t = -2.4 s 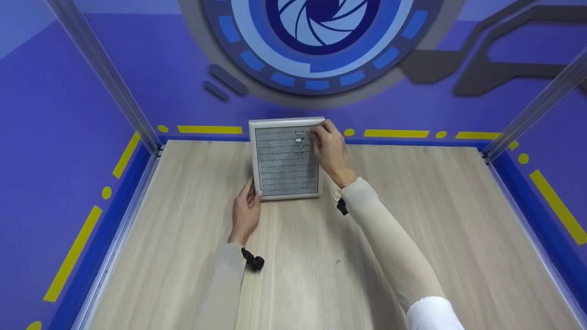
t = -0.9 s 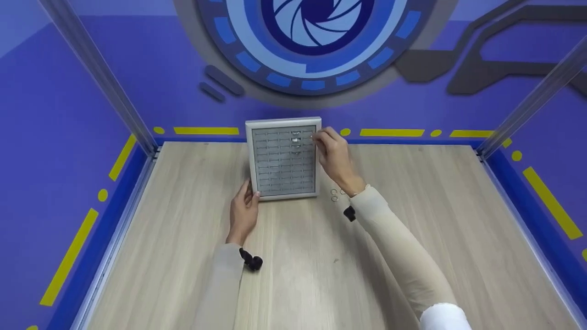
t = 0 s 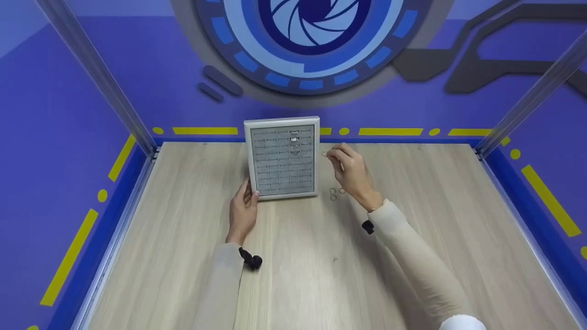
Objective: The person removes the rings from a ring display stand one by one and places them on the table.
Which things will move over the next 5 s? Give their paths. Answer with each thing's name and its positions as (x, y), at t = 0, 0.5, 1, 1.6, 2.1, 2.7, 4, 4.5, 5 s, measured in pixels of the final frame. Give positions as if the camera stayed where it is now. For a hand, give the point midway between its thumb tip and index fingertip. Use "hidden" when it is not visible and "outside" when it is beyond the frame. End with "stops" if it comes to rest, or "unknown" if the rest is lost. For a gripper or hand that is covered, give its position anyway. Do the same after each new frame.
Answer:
thin gold ring: (325, 154) (335, 165) (340, 178) (343, 190) (344, 197) (344, 197) hidden hidden hidden
right hand: (332, 159) (341, 171) (347, 184) (349, 194) (350, 200) (349, 201) (335, 177) (311, 162) (297, 156)

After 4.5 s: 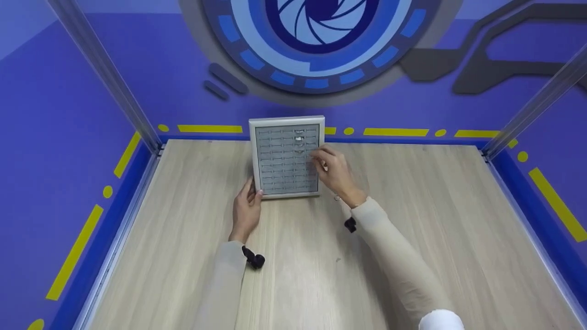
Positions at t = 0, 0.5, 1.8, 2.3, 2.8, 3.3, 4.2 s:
thin silver ring: (299, 151) (300, 151) (301, 152) (306, 160) (319, 168) (330, 173) (351, 181)
right hand: (316, 161) (302, 155) (305, 158) (310, 165) (322, 173) (333, 181) (355, 189)

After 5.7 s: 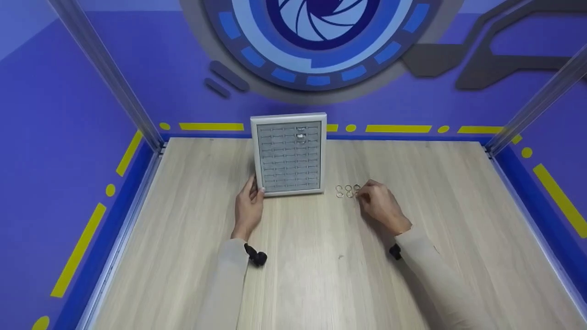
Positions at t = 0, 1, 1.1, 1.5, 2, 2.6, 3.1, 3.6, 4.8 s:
right hand: (361, 200) (363, 199) (363, 199) (363, 199) (356, 183) (333, 162) (315, 152) (307, 147) (308, 149)

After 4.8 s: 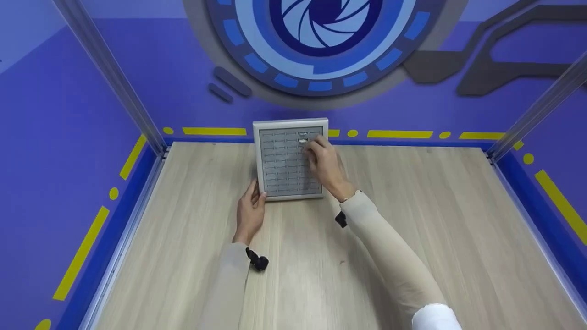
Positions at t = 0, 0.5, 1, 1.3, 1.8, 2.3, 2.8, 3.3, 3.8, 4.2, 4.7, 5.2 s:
slim metal ring: (305, 147) (308, 150) (315, 156) (322, 160) (329, 170) (338, 183) (342, 193) (344, 200) (343, 206) stops
right hand: (310, 154) (314, 156) (321, 160) (326, 164) (334, 175) (343, 189) (348, 199) (349, 205) (346, 212) stops

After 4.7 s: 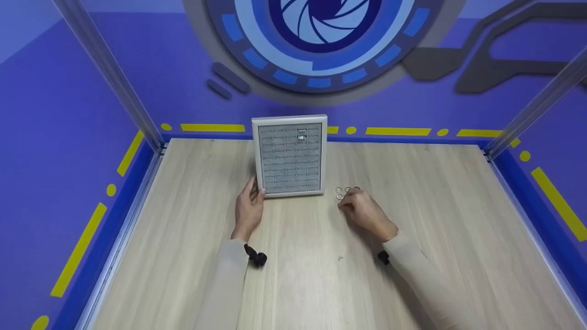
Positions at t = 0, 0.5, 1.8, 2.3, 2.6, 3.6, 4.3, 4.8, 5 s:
right hand: (344, 210) (346, 209) (329, 171) (317, 151) (310, 144) stops

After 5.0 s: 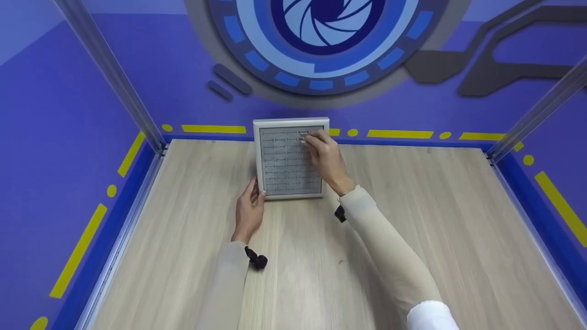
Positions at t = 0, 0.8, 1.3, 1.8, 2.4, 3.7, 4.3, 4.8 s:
wide silver ring: (304, 141) (315, 152) (323, 163) (332, 174) (341, 187) (351, 207) stops
right hand: (307, 145) (318, 158) (327, 169) (336, 180) (345, 194) (355, 212) stops

